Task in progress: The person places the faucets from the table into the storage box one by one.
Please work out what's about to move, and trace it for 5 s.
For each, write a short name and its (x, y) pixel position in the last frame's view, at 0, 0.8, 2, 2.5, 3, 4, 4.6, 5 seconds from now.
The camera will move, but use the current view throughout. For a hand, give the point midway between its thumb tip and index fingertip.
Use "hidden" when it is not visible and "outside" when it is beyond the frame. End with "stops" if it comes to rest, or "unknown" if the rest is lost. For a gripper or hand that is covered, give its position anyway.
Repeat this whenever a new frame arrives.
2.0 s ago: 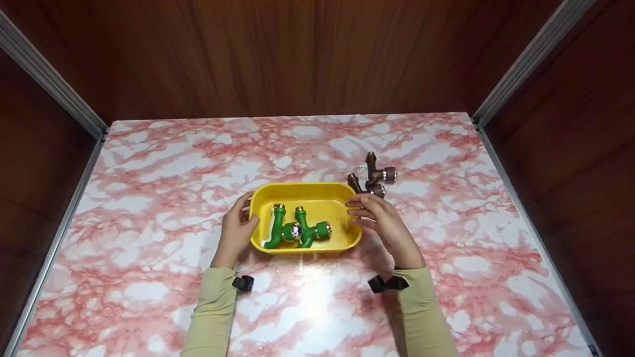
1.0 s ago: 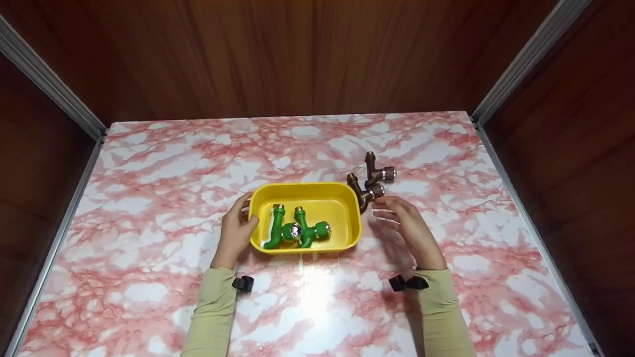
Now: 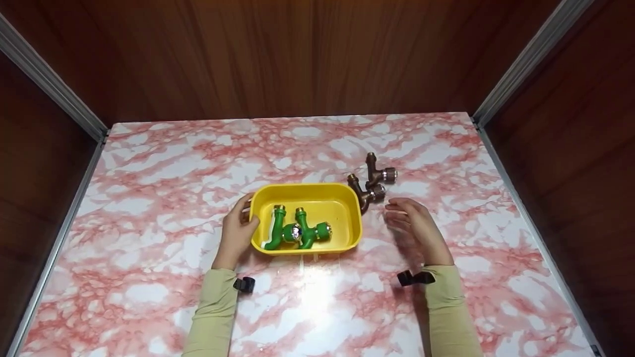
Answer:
right hand: (398, 198) (399, 194) (397, 185) (391, 184) (390, 181) (388, 182) (384, 186) (382, 187)

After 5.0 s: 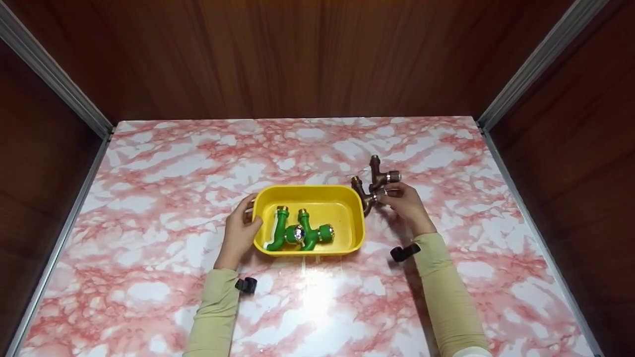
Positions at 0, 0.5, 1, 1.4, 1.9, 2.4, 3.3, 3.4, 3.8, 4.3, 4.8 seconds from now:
brown faucet: (368, 198) (368, 198) (369, 199) (370, 200) (371, 201) (371, 203) (371, 207) (371, 207) (373, 211) (377, 211) (383, 210)
right hand: (385, 190) (384, 191) (385, 191) (387, 193) (385, 193) (385, 194) (385, 198) (385, 199) (387, 203) (393, 204) (399, 203)

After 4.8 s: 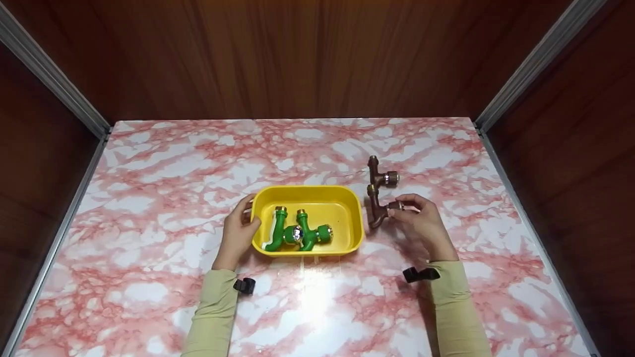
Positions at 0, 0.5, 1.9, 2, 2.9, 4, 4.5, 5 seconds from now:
brown faucet: (381, 210) (387, 209) (376, 210) (375, 210) (363, 213) (350, 217) (342, 220) (333, 225)
right hand: (397, 204) (404, 203) (394, 204) (392, 204) (380, 205) (367, 210) (360, 213) (350, 217)

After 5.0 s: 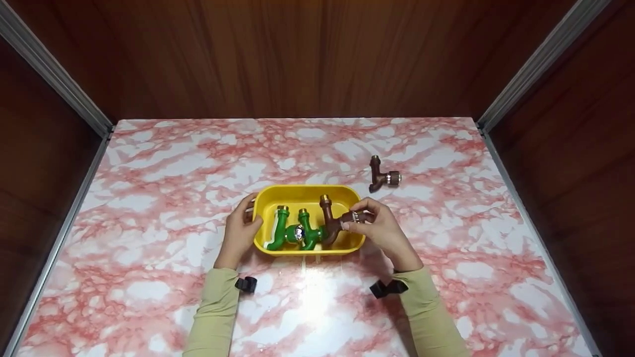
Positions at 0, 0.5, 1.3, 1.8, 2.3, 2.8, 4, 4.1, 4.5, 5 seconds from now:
brown faucet: (335, 224) (330, 226) (325, 228) (323, 228) (320, 229) stops
right hand: (352, 217) (348, 217) (341, 219) (339, 220) (337, 222) (336, 225) (336, 222) (336, 221) (339, 212) (346, 207)

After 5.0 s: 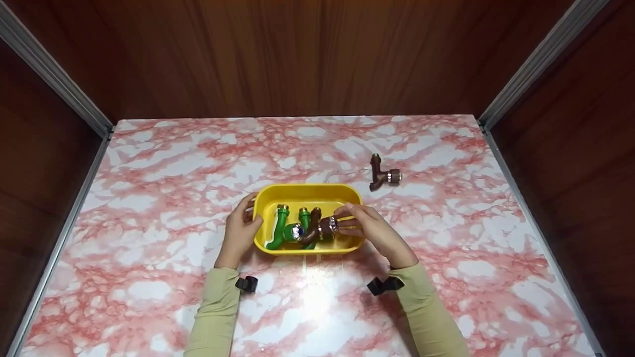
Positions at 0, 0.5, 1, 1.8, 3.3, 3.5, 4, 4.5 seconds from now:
right hand: (346, 206) (350, 205) (356, 202) (371, 197) (396, 197) (398, 198) (402, 198) (407, 194)

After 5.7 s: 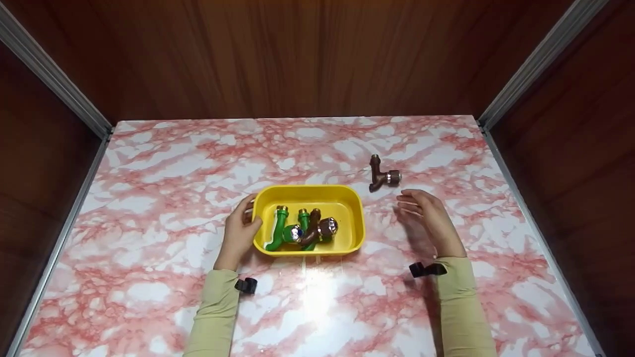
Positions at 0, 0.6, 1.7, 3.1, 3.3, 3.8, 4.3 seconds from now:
right hand: (411, 189) (414, 187) (414, 182) (414, 175) (413, 174) (409, 172) (407, 169)

